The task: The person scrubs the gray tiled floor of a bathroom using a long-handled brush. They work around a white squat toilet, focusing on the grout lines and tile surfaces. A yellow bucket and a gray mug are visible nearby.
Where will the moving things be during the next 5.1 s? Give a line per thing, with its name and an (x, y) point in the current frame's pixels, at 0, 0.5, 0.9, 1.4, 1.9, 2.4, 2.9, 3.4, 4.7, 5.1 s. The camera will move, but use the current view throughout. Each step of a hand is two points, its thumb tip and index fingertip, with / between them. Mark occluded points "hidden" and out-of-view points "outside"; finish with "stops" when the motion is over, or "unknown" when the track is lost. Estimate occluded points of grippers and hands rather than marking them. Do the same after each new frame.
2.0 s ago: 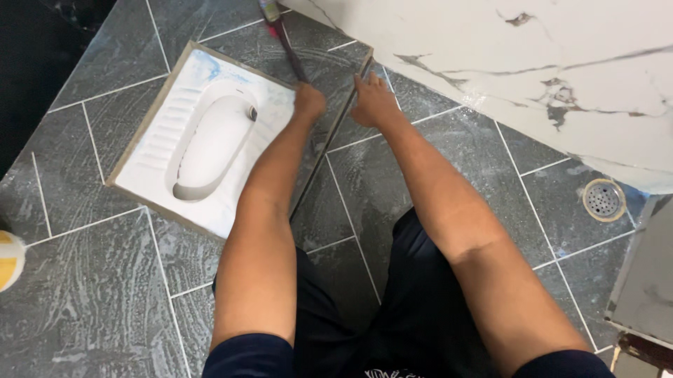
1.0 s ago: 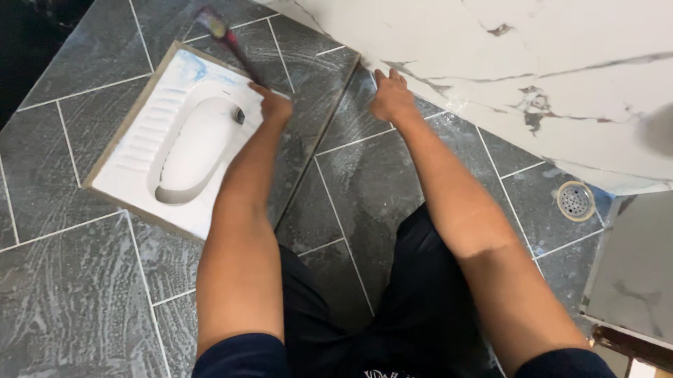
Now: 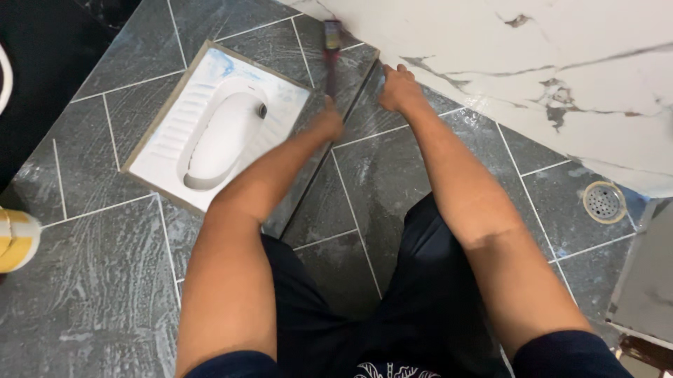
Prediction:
long-handled purple brush with red bristles: (331, 63) (322, 79) (276, 81) (330, 77) (314, 76) (275, 77) (352, 84) (310, 76) hidden hidden
left hand: (333, 121)/(320, 93) (310, 133)/(303, 103) (300, 127)/(278, 102) (317, 125)/(312, 100) (313, 134)/(303, 106) (295, 124)/(278, 100) (328, 138)/(326, 111) (311, 138)/(304, 105) (320, 135)/(318, 111) (329, 138)/(330, 117)
right hand: (388, 96)/(388, 67) (383, 97)/(380, 67) (368, 115)/(363, 84) (362, 116)/(359, 85) (365, 116)/(362, 88) (366, 118)/(363, 89) (365, 117)/(363, 88) (369, 116)/(369, 89) (377, 120)/(378, 96) (376, 118)/(378, 95)

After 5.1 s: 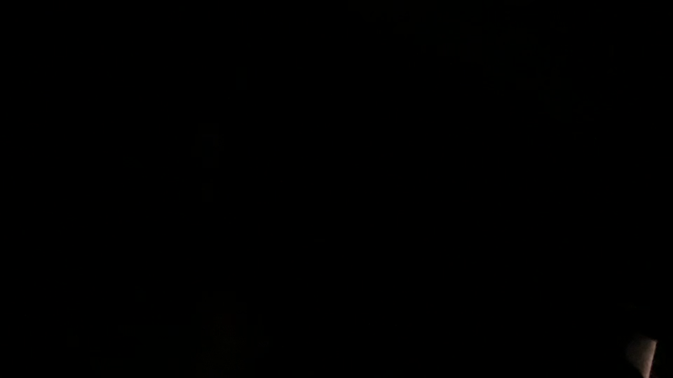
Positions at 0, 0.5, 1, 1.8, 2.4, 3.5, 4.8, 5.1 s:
long-handled purple brush with red bristles: hidden (350, 87) (362, 108) (400, 130) (320, 58) (293, 62) stops
left hand: (315, 126)/(315, 105) (332, 127)/(330, 108) (336, 164)/(335, 138) (349, 161)/(360, 141) (303, 115)/(290, 99) (290, 100)/(282, 99) (291, 106)/(281, 89) (296, 104)/(282, 96)
right hand: (361, 103)/(362, 81) (373, 97)/(375, 71) (413, 105)/(414, 79) (405, 100)/(407, 76) (397, 96)/(400, 78) (363, 100)/(363, 84) (346, 105)/(351, 81) (349, 105)/(354, 77)

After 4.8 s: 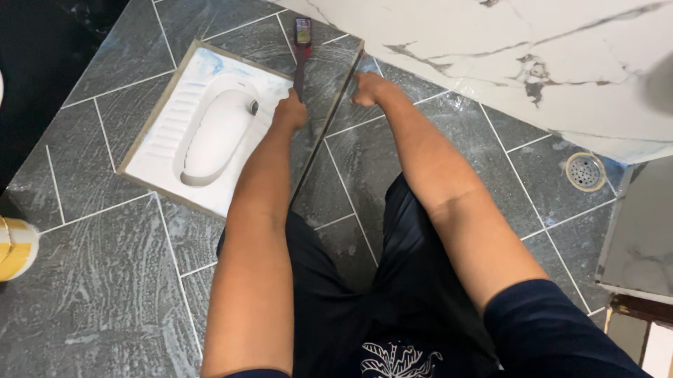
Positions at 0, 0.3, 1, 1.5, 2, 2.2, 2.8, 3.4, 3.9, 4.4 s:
long-handled purple brush with red bristles: (301, 61) (300, 59) (333, 68) (336, 65) (325, 66) (290, 80) (282, 88) (341, 70) (317, 93) (280, 131)
left hand: (299, 105)/(289, 89) (304, 102)/(290, 95) (364, 107)/(351, 111) (285, 112)/(260, 81) (277, 117)/(255, 84) (274, 119)/(251, 87) (254, 127)/(229, 97) (266, 117)/(244, 86) (274, 114)/(252, 82) (222, 127)/(202, 93)
right hand: (353, 102)/(356, 78) (355, 101)/(359, 74) (343, 78)/(348, 98) (358, 100)/(356, 89) (340, 101)/(343, 92) (321, 109)/(318, 99) (322, 114)/(316, 102) (373, 104)/(373, 85) (359, 121)/(353, 102) (331, 152)/(320, 135)

